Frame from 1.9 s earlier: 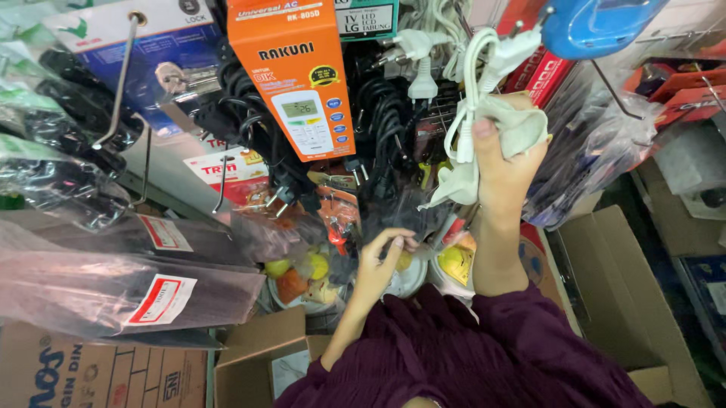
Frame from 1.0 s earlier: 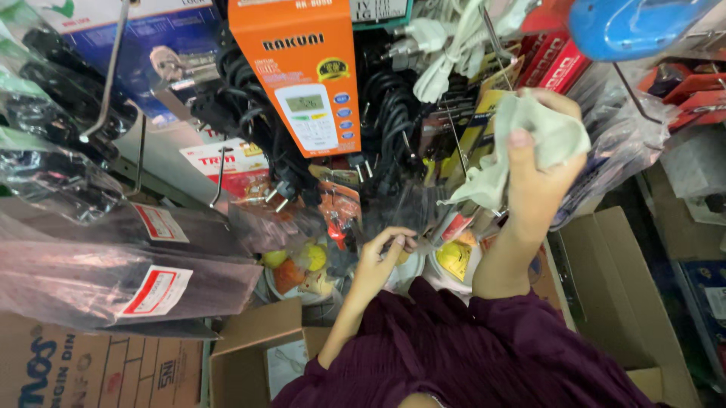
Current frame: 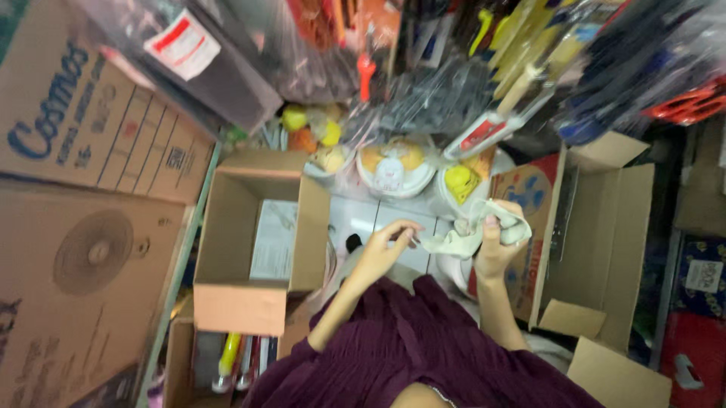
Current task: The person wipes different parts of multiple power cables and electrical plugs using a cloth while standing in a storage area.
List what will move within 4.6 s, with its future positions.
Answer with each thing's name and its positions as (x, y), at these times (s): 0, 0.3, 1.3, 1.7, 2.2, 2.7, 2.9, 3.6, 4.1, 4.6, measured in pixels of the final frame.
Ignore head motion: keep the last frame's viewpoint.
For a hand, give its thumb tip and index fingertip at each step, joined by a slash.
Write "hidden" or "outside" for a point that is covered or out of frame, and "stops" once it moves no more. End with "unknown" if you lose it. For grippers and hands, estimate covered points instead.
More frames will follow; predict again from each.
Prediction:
pale green wiping cloth: (482, 229) (471, 242) (402, 211) (404, 218) (418, 210) (401, 224) (403, 231) (519, 239) (450, 251) (465, 247)
bundled white power cable: hidden hidden (335, 208) (332, 207) (305, 185) (350, 201) (372, 208) (477, 244) (444, 233) (433, 228)
left hand: (412, 232)/(421, 229) (364, 213)/(371, 206) (339, 208)/(338, 198) (333, 207)/(334, 202) (296, 176)/(301, 176) (401, 237)/(408, 225) (402, 247)/(411, 234) (463, 264)/(470, 245) (452, 244)/(454, 221) (429, 227)/(429, 223)
right hand: (490, 218)/(494, 208) (479, 227)/(487, 218) (398, 205)/(403, 201) (402, 211)/(407, 206) (432, 198)/(433, 191) (400, 219)/(411, 203) (405, 228)/(412, 213) (543, 214)/(527, 211) (457, 244)/(453, 233) (487, 214)/(462, 216)

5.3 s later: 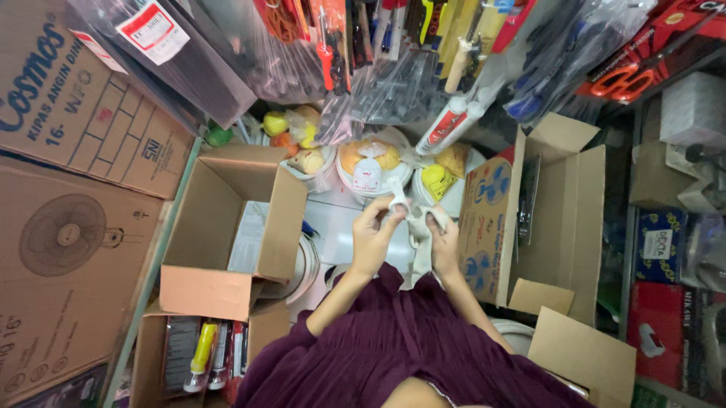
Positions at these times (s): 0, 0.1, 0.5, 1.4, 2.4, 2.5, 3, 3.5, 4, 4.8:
pale green wiping cloth: (421, 241) (432, 226) (410, 215) (419, 161) (487, 46) (477, 40) (466, 112) (415, 200) (361, 205) (325, 220)
bundled white power cable: (403, 206) (395, 214) (409, 188) (458, 97) outside outside hidden hidden hidden hidden
left hand: (400, 213)/(401, 206) (386, 211)/(388, 205) (400, 210)/(405, 193) (427, 114)/(419, 82) outside outside (416, 88)/(429, 81) (381, 203)/(387, 195) (263, 223)/(267, 223) (278, 221)/(264, 222)
right hand: (430, 214)/(424, 213) (452, 201)/(447, 194) (411, 203)/(421, 185) (421, 166)/(448, 120) (467, 36)/outside (461, 19)/outside (467, 93)/(493, 50) (413, 189)/(415, 177) (360, 197)/(358, 186) (321, 219)/(322, 212)

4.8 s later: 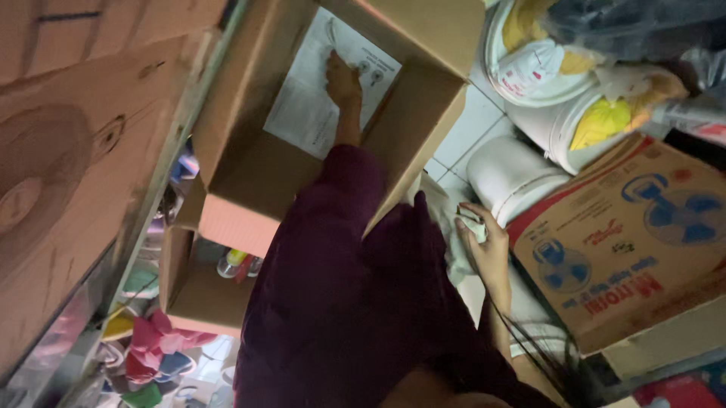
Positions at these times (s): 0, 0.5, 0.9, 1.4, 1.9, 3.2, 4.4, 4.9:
pale green wiping cloth: (465, 232) (474, 234) (487, 253) outside outside outside outside outside
bundled white power cable: (334, 41) (358, 38) (411, 53) (597, 401) outside outside outside outside
left hand: (355, 64)/(330, 46) (370, 59)/(361, 54) (392, 80)/(397, 83) (544, 385)/(532, 375) outside outside outside outside
right hand: (460, 223)/(465, 206) (471, 224)/(478, 205) (497, 245)/(507, 227) outside/(658, 386) outside outside outside outside

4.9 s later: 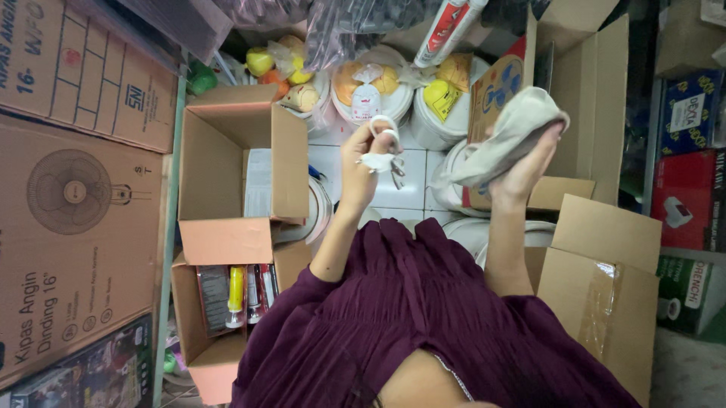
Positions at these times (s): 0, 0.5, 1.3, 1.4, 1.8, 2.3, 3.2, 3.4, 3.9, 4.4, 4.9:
pale green wiping cloth: (510, 136) (407, 191) (404, 133) (411, 126) (389, 38) outside outside outside outside (427, 0) (435, 113)
bundled white power cable: (383, 153) (408, 156) (391, 99) (387, 85) outside outside outside outside outside outside hidden
left hand: (391, 136)/(395, 136) (407, 150)/(408, 141) (377, 96)/(393, 87) (371, 76)/(389, 69) outside outside outside outside outside (331, 28)/(338, 15) (385, 107)/(392, 95)
right hand: (550, 126)/(524, 106) (413, 158)/(417, 150) (428, 88)/(412, 94) (437, 72)/(416, 79) (399, 12)/outside outside outside outside outside outside (453, 69)/(437, 86)

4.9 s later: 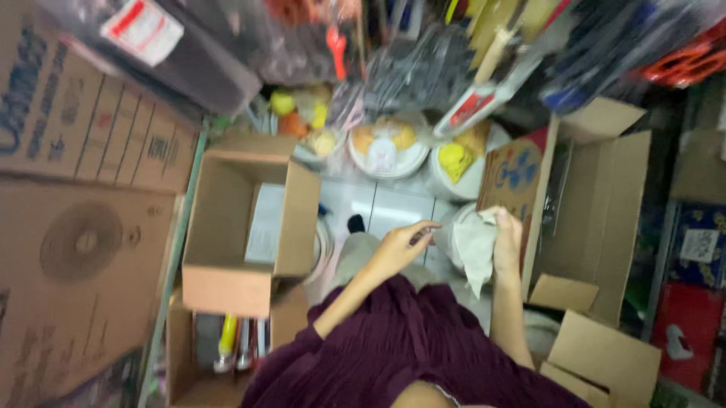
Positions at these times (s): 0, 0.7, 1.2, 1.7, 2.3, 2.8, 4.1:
pale green wiping cloth: (476, 246) (362, 202) (322, 166) (338, 181) (412, 192) (429, 224) (480, 331)
open cardboard box with paper leaflet: (250, 221) (246, 189) (229, 189) (235, 188) (283, 177) (307, 208) (424, 313)
left hand: (428, 235)/(436, 223) (281, 231)/(246, 230) (274, 242)/(228, 261) (270, 258)/(223, 263) (293, 228)/(262, 220) (309, 265)/(281, 251) (340, 263)/(327, 237)
right hand: (502, 211)/(481, 218) (354, 176)/(349, 170) (301, 153)/(305, 135) (323, 166)/(325, 160) (404, 173)/(404, 169) (420, 202)/(422, 199) (489, 313)/(495, 313)

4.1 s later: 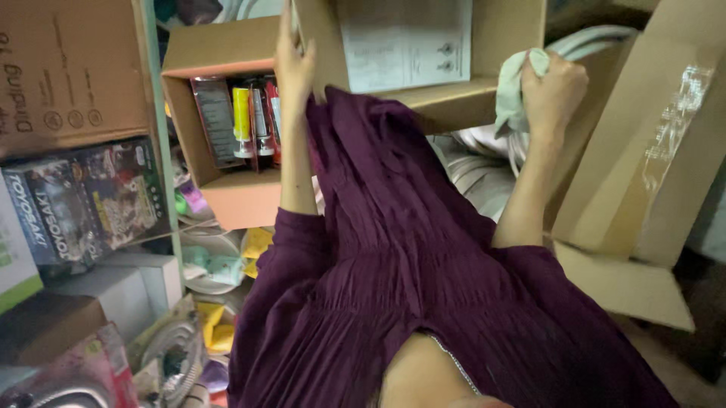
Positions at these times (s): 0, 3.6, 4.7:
pale green wiping cloth: (516, 91) (724, 327) (318, 86)
right hand: (531, 60)/(541, 58) outside (271, 45)/(265, 9)

